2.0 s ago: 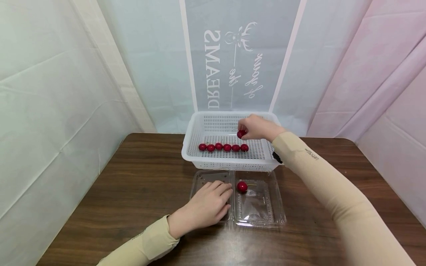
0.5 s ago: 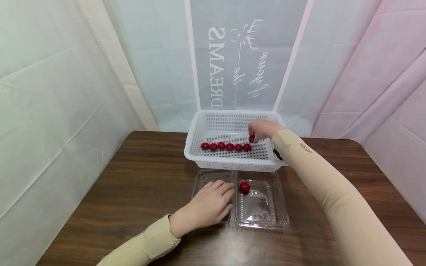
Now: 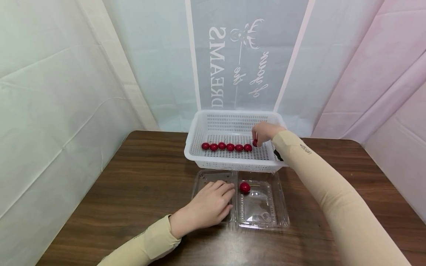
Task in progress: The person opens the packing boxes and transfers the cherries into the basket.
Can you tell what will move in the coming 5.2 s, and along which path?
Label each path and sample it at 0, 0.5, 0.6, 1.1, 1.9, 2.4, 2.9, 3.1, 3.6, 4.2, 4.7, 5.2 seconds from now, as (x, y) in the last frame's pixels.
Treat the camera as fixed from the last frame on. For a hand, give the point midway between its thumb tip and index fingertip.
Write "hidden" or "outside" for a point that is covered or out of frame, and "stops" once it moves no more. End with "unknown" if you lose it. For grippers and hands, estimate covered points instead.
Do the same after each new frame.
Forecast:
right hand: (262, 145) (261, 147) (262, 147) (261, 149) (257, 137) (259, 133) (259, 139) (259, 142) (262, 152) (259, 168) (258, 179) (255, 187)

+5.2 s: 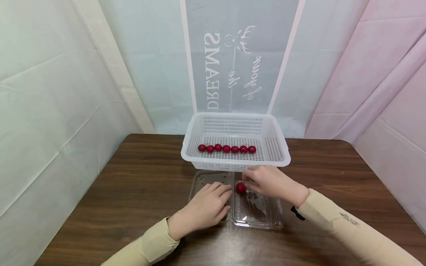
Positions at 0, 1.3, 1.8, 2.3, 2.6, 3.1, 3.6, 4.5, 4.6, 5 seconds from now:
red cherry: (240, 188) (241, 188) (241, 189) (241, 189) (240, 188) (243, 189) (247, 189) (255, 184) (257, 181) (260, 175)
right hand: (250, 185) (246, 193) (245, 193) (244, 194) (244, 194) (246, 194) (250, 193) (258, 189) (259, 186) (262, 179)

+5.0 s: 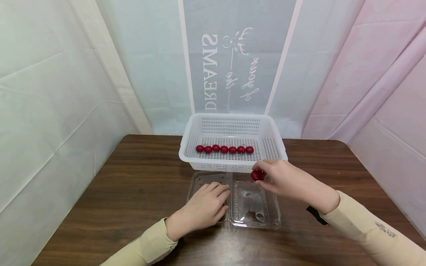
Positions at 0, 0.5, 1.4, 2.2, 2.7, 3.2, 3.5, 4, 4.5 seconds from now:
red cherry: (258, 175) (261, 165) (259, 153) (254, 145) (249, 141) (244, 139) (245, 139) (250, 141) (254, 144)
right hand: (260, 179) (263, 170) (261, 157) (257, 147) (254, 142) (250, 141) (251, 141) (255, 142) (258, 145)

